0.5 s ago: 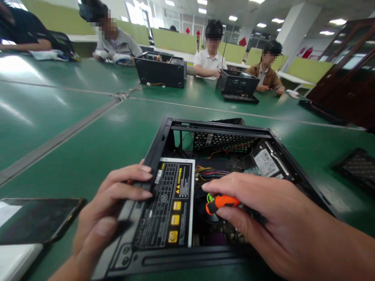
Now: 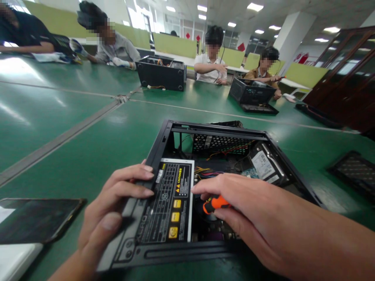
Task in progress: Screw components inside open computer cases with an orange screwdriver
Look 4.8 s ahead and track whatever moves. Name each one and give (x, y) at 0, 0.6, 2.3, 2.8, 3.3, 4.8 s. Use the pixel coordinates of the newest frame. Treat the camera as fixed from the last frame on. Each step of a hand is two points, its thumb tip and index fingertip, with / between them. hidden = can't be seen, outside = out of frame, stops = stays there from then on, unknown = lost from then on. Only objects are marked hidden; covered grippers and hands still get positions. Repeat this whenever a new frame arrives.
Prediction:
orange and black screwdriver: (216, 204) (216, 160) (324, 223) (199, 193) (68, 163) (219, 184)
open black computer case with black fan: (211, 194) (207, 196) (235, 194) (99, 155) hidden hidden
left hand: (116, 216)/(149, 201) (118, 214)/(149, 200) (219, 198)/(217, 189) (147, 147)/(142, 152) outside (189, 180)/(187, 186)
right hand: (221, 210)/(198, 201) (210, 169)/(211, 164) (307, 197)/(283, 168) (172, 159)/(192, 140) (4, 128)/(30, 129) (241, 174)/(221, 177)

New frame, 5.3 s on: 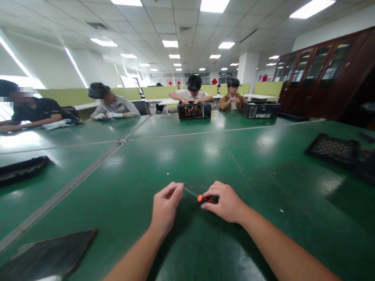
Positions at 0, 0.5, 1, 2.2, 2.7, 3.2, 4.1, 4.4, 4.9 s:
orange and black screwdriver: (202, 199) (212, 185) (219, 178) (213, 185) (215, 182) (209, 189) stops
left hand: (184, 185)/(184, 186) (191, 190)/(188, 178) (193, 191)/(190, 179) (194, 191)/(193, 183) stops
right hand: (203, 208)/(202, 201) (207, 190)/(206, 188) (214, 182)/(211, 177) (209, 190)/(205, 187) (211, 187)/(208, 184) (207, 195)/(205, 195) (208, 192)/(205, 190) (208, 193)/(206, 194) (207, 193)/(206, 196)

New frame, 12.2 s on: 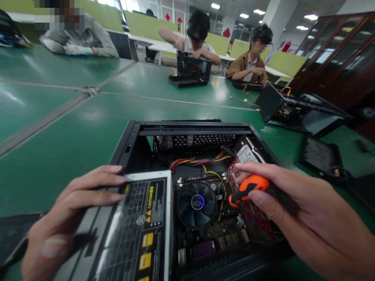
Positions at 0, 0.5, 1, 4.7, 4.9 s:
orange and black screwdriver: (251, 187) (244, 196) (243, 202) (305, 249) (235, 230)
open black computer case with red circuit board: hidden hidden hidden (229, 269) (78, 266)
right hand: (255, 196)/(236, 175) (248, 204)/(234, 188) (246, 214)/(235, 199) (280, 212)/(262, 176) (202, 190)/(215, 161)

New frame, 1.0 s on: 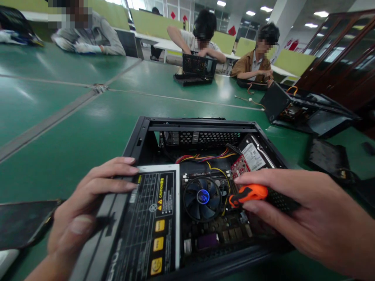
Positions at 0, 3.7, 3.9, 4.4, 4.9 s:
orange and black screwdriver: (250, 194) (307, 244) (239, 222) (181, 208) (138, 196)
open black computer case with red circuit board: hidden (237, 251) (106, 237) hidden hidden
right hand: (252, 204)/(241, 190) (285, 206)/(266, 173) (209, 182)/(220, 157) unknown

